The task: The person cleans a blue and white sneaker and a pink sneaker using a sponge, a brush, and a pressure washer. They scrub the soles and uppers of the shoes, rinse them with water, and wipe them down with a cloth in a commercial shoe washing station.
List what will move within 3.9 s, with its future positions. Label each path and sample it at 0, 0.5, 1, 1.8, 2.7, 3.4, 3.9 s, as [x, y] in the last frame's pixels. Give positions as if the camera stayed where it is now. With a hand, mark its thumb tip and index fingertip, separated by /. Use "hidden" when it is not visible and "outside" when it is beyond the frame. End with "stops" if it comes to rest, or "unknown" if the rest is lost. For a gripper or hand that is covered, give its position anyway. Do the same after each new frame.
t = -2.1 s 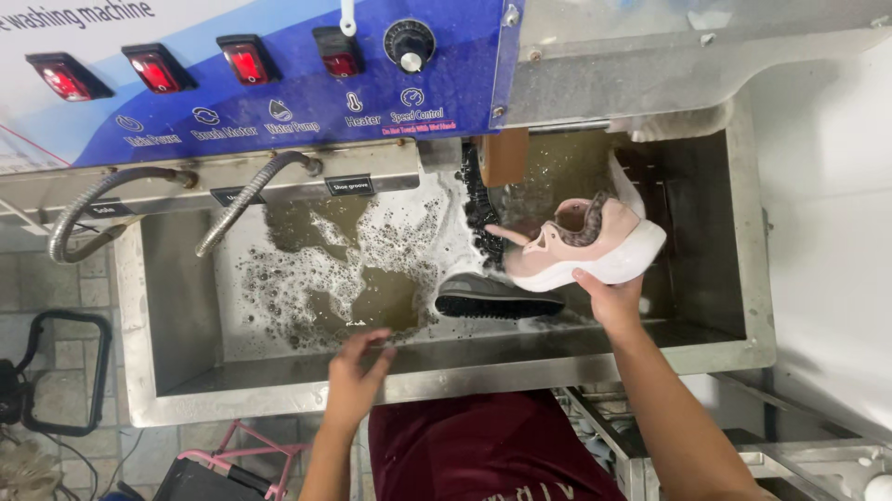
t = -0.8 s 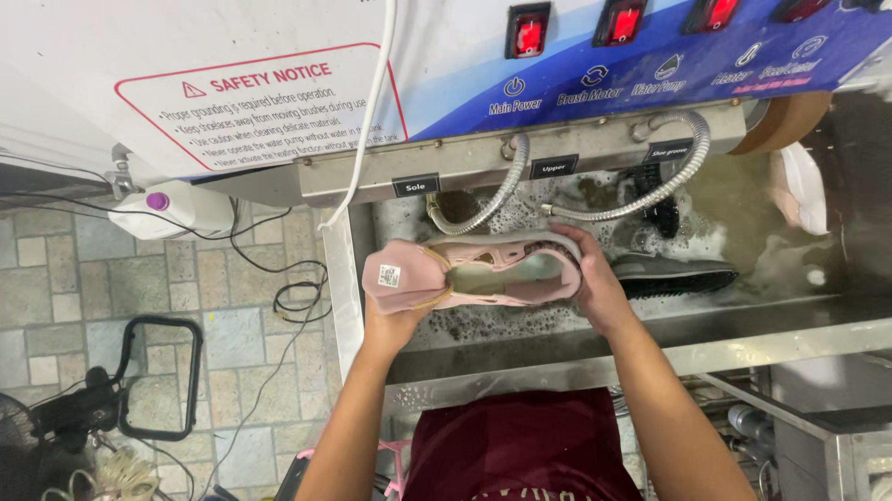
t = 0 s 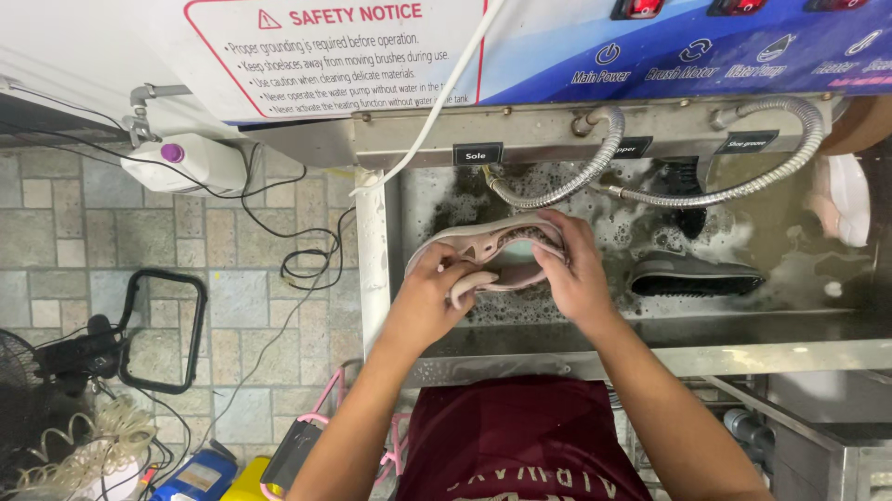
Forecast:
pink sneaker with brown sole: [488, 256] [486, 260] [517, 247] [494, 260] [477, 257] [446, 209] [455, 209]
left hand: [470, 293]/[485, 268] [492, 293]/[483, 275] [494, 312]/[434, 224] [527, 292]/[457, 220] [418, 197]/[455, 199] [427, 128]/[456, 133] [411, 129]/[436, 124]
right hand: [539, 249]/[544, 214] [532, 266]/[539, 224] [581, 243]/[545, 244] [544, 251]/[527, 242] [500, 283]/[491, 248] [451, 199]/[441, 199] [448, 216]/[452, 202]

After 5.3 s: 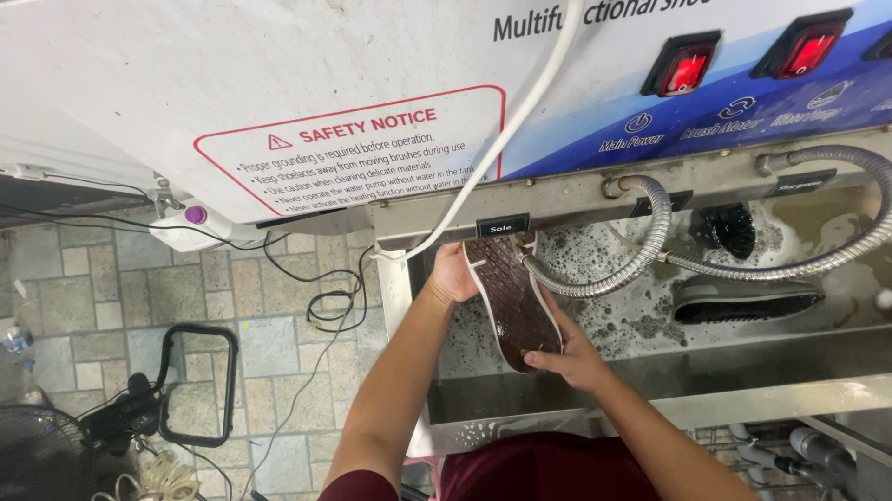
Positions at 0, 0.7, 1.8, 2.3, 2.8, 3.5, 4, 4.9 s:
pink sneaker with brown sole: [511, 299] [502, 279] [496, 254] [499, 256] [509, 252] [501, 266] [517, 303] [661, 316]
left hand: [464, 227]/[504, 233] [446, 209]/[484, 206] [469, 211]/[499, 216] [475, 210]/[503, 213] [488, 204]/[509, 206] [453, 200]/[488, 202] [442, 249]/[491, 238] [630, 353]/[594, 315]
right hand: [527, 359]/[539, 288] [524, 325]/[525, 284] [520, 233]/[519, 227] [518, 234]/[520, 228] [531, 229]/[527, 218] [540, 274]/[528, 249] [572, 342]/[558, 308] [742, 310]/[685, 260]

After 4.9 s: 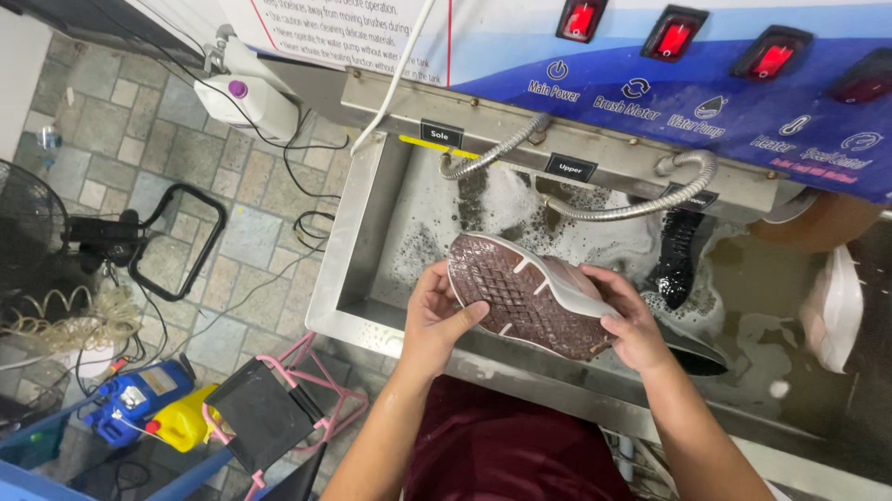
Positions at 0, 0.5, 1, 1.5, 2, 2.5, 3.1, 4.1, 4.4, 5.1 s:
pink sneaker with brown sole: [532, 296] [539, 303] [508, 313] [370, 291] [363, 291] [358, 279] [358, 289] stops
small red pick tool: hidden hidden hidden hidden hidden hidden [403, 272] [395, 254] [395, 240] [398, 250]
left hand: [484, 306]/[469, 264] [474, 297]/[455, 266] [470, 369]/[446, 266] [345, 329]/[314, 261] stops
right hand: [604, 320]/[586, 270] [629, 297]/[604, 257] [571, 276]/[551, 265] [621, 209]/[637, 193] unknown

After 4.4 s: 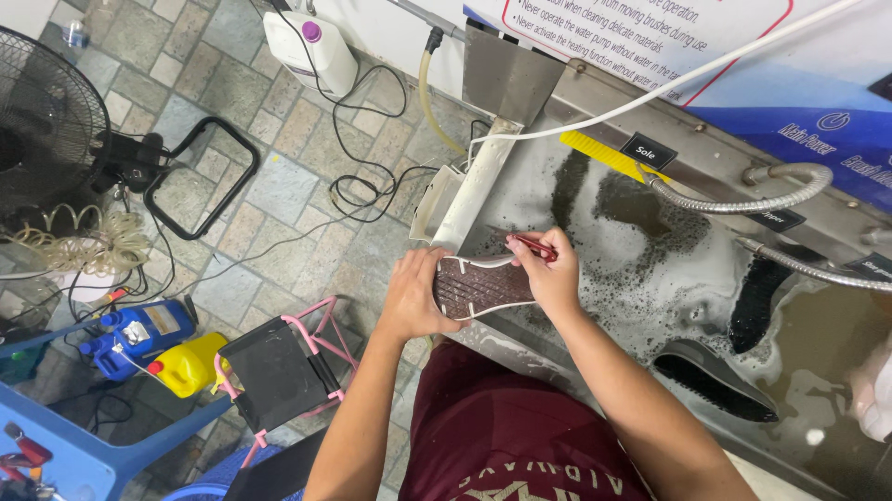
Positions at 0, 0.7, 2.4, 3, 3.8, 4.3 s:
pink sneaker with brown sole: [485, 285] [485, 288] [578, 270] [555, 254] [544, 205] [552, 196]
left hand: [461, 324]/[447, 254] [461, 324]/[446, 253] [545, 316]/[522, 237] [532, 278]/[515, 223] [524, 193]/[528, 155] [525, 194]/[525, 153]

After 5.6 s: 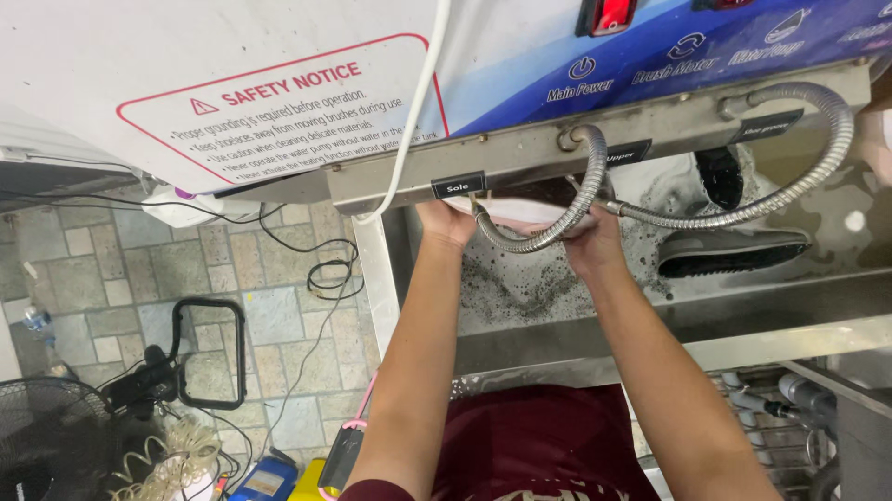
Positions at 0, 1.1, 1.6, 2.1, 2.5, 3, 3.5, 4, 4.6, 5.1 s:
pink sneaker with brown sole: [516, 213] [494, 213] [495, 231] [538, 274] [546, 292] [412, 316] [412, 329] [316, 434] outside [362, 454]
blue spray gun with white tank: hidden hidden hidden hidden hidden hidden hidden hidden [253, 258] [491, 463]
left hand: [413, 170]/[457, 153] [403, 166]/[427, 158] [413, 167]/[444, 159] [470, 259]/[482, 228] [504, 319]/[491, 266] [365, 328]/[362, 307] [342, 355]/[345, 329] [263, 467]/[253, 442] outside [365, 433]/[329, 405]
right hand: [591, 205]/[577, 187] [485, 236]/[511, 180] [488, 269]/[521, 203] [579, 322]/[611, 262] [584, 309]/[623, 253] [614, 205]/[630, 195] [656, 19]/outside [505, 52]/[508, 15] [198, 265]/[139, 213] [523, 493]/[481, 454]

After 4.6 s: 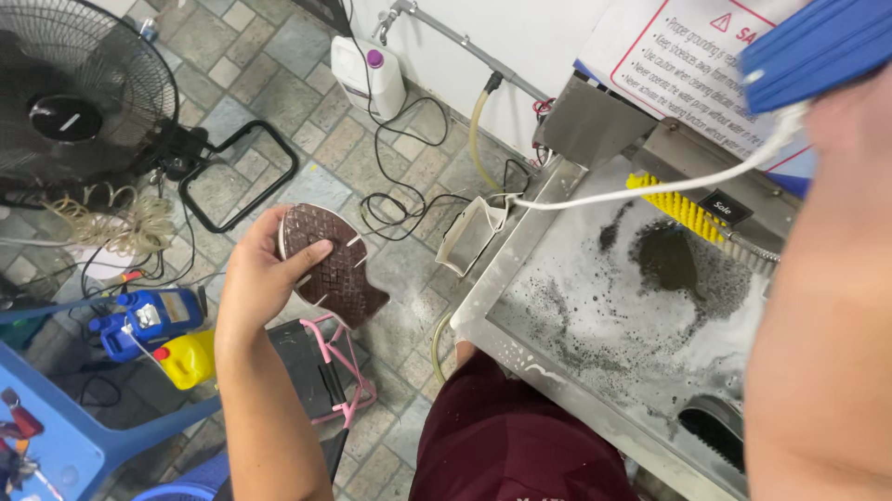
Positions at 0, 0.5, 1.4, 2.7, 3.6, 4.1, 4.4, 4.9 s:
pink sneaker with brown sole: [330, 264] [448, 301] [515, 274] [509, 267] [505, 269] stops
blue spray gun with white tank: [822, 56] [589, 382] [703, 405] [664, 385] [642, 387] [642, 387] [645, 396] [645, 395]
left hand: [328, 245]/[313, 214] [472, 288]/[461, 245] [528, 285]/[511, 244] [493, 253]/[489, 228] [489, 258]/[487, 232] [489, 257]/[487, 231] [486, 254]/[485, 230] [485, 250]/[483, 228]
right hand: [761, 30]/outside [590, 425]/[591, 369] [703, 455]/[701, 440] [669, 433]/[673, 397] [646, 434]/[647, 397] [647, 434]/[646, 401] [650, 441]/[652, 406] [649, 444]/[652, 411]

